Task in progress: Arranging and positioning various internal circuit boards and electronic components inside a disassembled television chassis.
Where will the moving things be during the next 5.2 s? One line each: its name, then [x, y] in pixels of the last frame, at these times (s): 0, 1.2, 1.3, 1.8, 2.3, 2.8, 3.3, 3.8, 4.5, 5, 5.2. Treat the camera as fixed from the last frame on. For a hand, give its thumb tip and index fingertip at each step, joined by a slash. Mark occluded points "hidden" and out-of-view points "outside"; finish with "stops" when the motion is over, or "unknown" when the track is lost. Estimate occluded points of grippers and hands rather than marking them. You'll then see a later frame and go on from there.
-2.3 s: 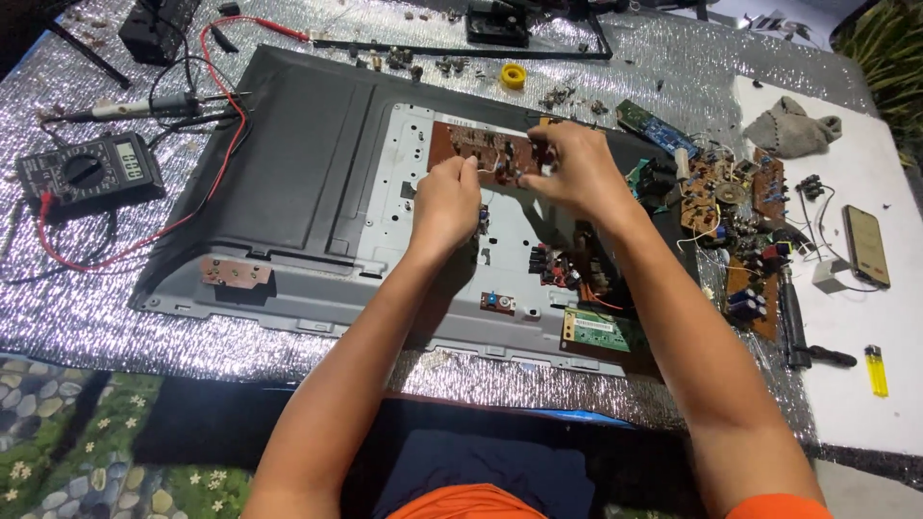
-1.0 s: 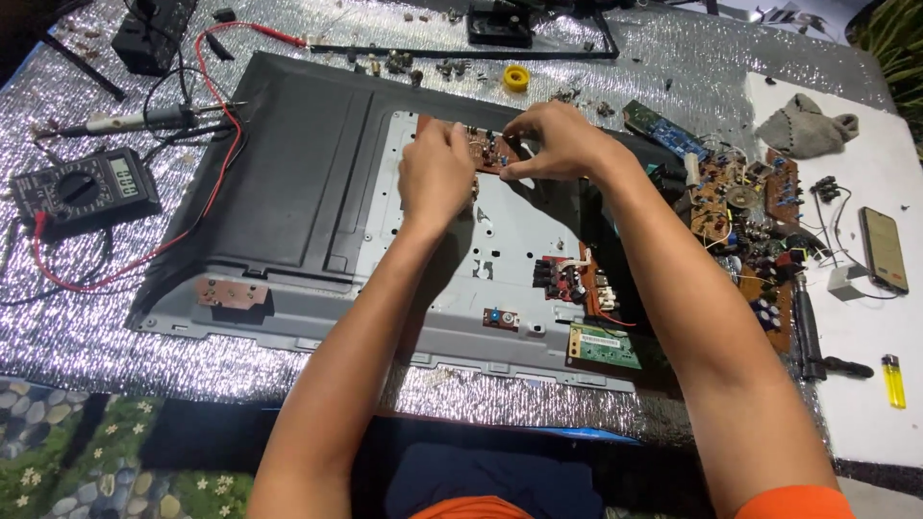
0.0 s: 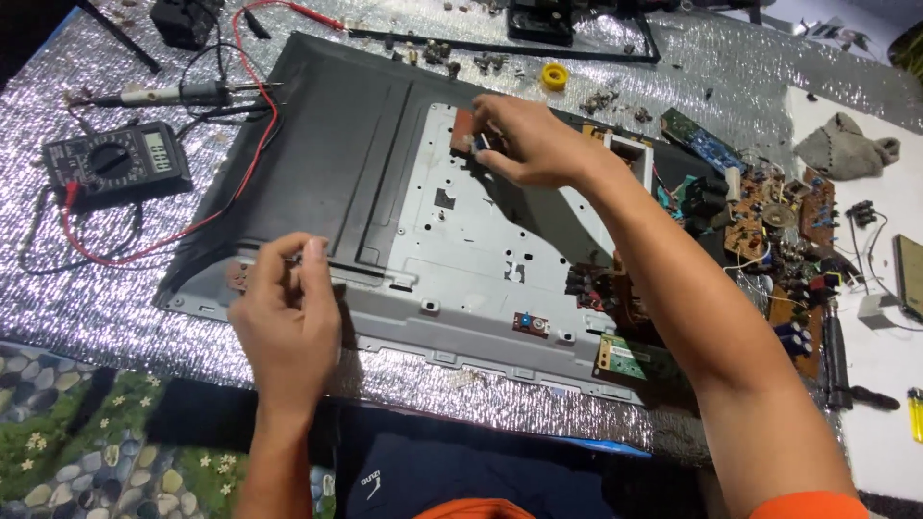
reddish-brown rectangular circuit board: [469, 133] [469, 133] [469, 133] [469, 133] [469, 133] [469, 133] [476, 151] hidden hidden hidden hidden
small round circuit board: [482, 143] [486, 150] [485, 147] [451, 126] [441, 126] [437, 129] [437, 129] [438, 129] [425, 122] stops
left hand: [314, 246]/[326, 246] [308, 308]/[311, 302] [308, 307]/[310, 302] [308, 308]/[311, 302] [309, 309]/[310, 305] [310, 309]/[312, 305] [312, 311]/[312, 307] stops
right hand: [481, 155]/[479, 129] [490, 159]/[485, 127] [489, 158]/[484, 125] [442, 134]/[444, 114] [434, 142]/[438, 115] [493, 170]/[495, 112] [496, 181]/[496, 128] [444, 153]/[436, 112] [433, 138]/[421, 102] [427, 140]/[421, 102] [423, 140]/[420, 103]

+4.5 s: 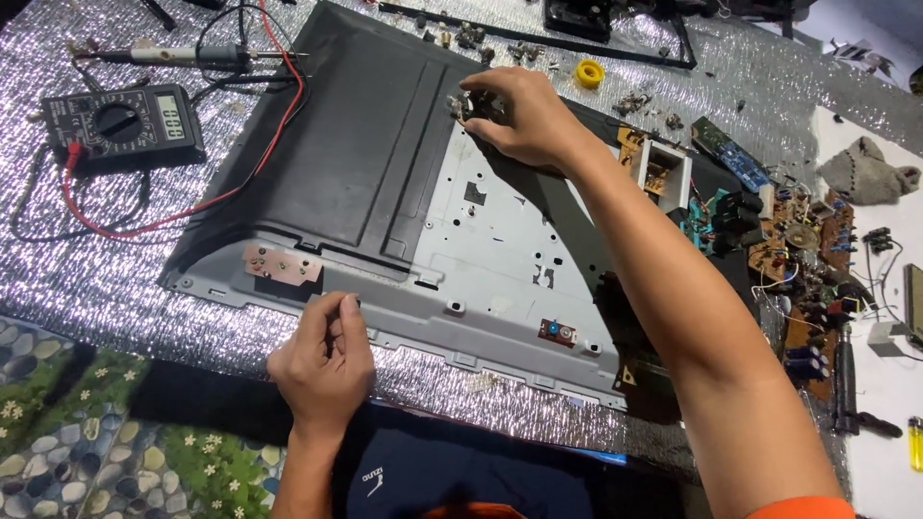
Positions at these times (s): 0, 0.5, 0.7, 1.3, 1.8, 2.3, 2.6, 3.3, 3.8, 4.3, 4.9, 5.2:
right hand: [475, 124]/[466, 85] [468, 127]/[466, 85] [464, 126]/[466, 86] [480, 149]/[484, 75] [544, 179]/[546, 124] [570, 183]/[565, 124] [567, 180]/[566, 125] [570, 180]/[568, 122] [544, 147]/[546, 105] [557, 75]/[554, 34] [577, 178]/[569, 119] [581, 173]/[582, 110]

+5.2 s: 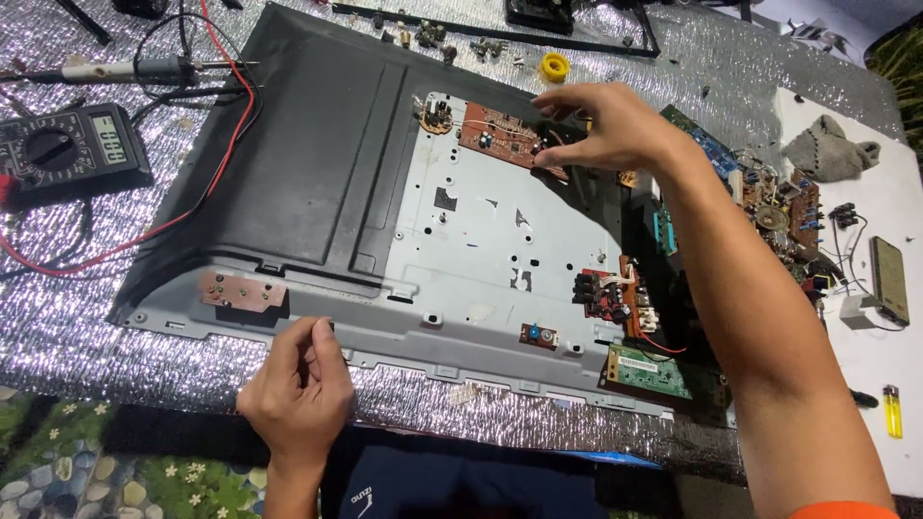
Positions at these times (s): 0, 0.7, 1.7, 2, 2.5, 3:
reddish-brown rectangular circuit board: [512, 137] [514, 137] [516, 141] [518, 137] [520, 136] [493, 125]
right hand: [542, 167]/[538, 103] [560, 177]/[547, 116] [566, 178]/[551, 113] [567, 173]/[553, 110] [555, 172]/[548, 105] [471, 152]/[461, 92]

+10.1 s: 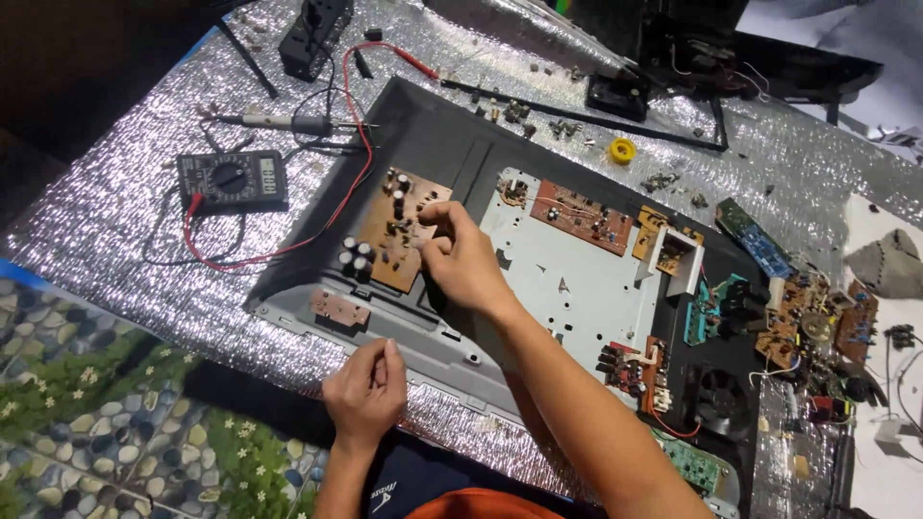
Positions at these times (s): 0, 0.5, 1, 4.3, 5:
small board with yellow-taped transformer: hidden hidden hidden [909, 445] [800, 379]
left hand: [385, 344]/[388, 346] [386, 343]/[390, 346] [388, 348]/[391, 350] [392, 367]/[398, 385] [401, 368]/[405, 400]
right hand: [428, 246]/[424, 220] [395, 288]/[401, 234] [388, 292]/[400, 240] outside [826, 382]/[824, 354]

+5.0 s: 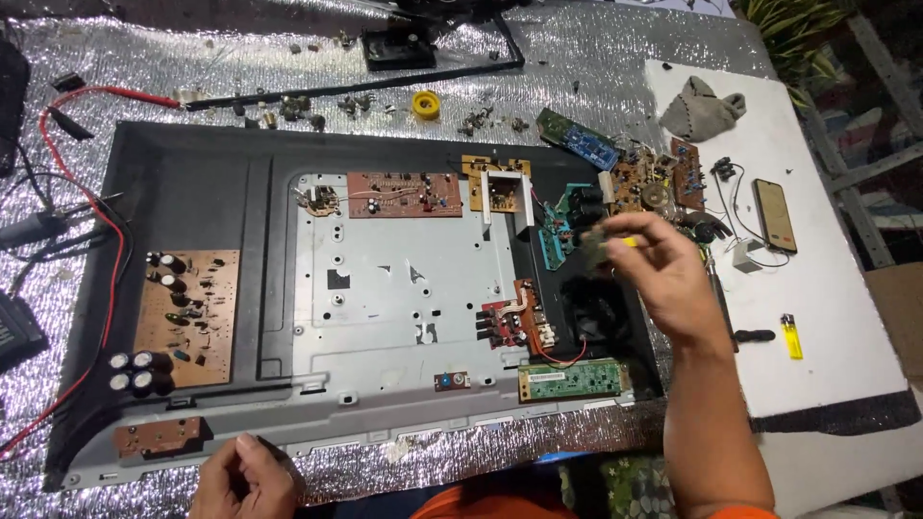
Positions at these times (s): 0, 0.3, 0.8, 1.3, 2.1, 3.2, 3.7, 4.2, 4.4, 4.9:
small board with yellow-taped transformer: [613, 248] [528, 257] [506, 260] [509, 257] stops
long orange-brown circuit board: [627, 192] [627, 192] [627, 192] [627, 192] [627, 192] [637, 196] [746, 190] [696, 150] [588, 179] [308, 328]
left hand: [250, 443]/[276, 469] [258, 445]/[272, 485] [246, 446]/[270, 474] [242, 444]/[257, 459] [245, 440]/[269, 465] unknown
right hand: [612, 252]/[605, 226] [521, 262]/[525, 243] [511, 269]/[507, 237] [519, 265]/[516, 238] [557, 248]/[552, 220] [640, 223]/[654, 214] [812, 207]/[814, 191] [781, 213]/[778, 195] [664, 250]/[653, 237] [412, 395]/[411, 381]

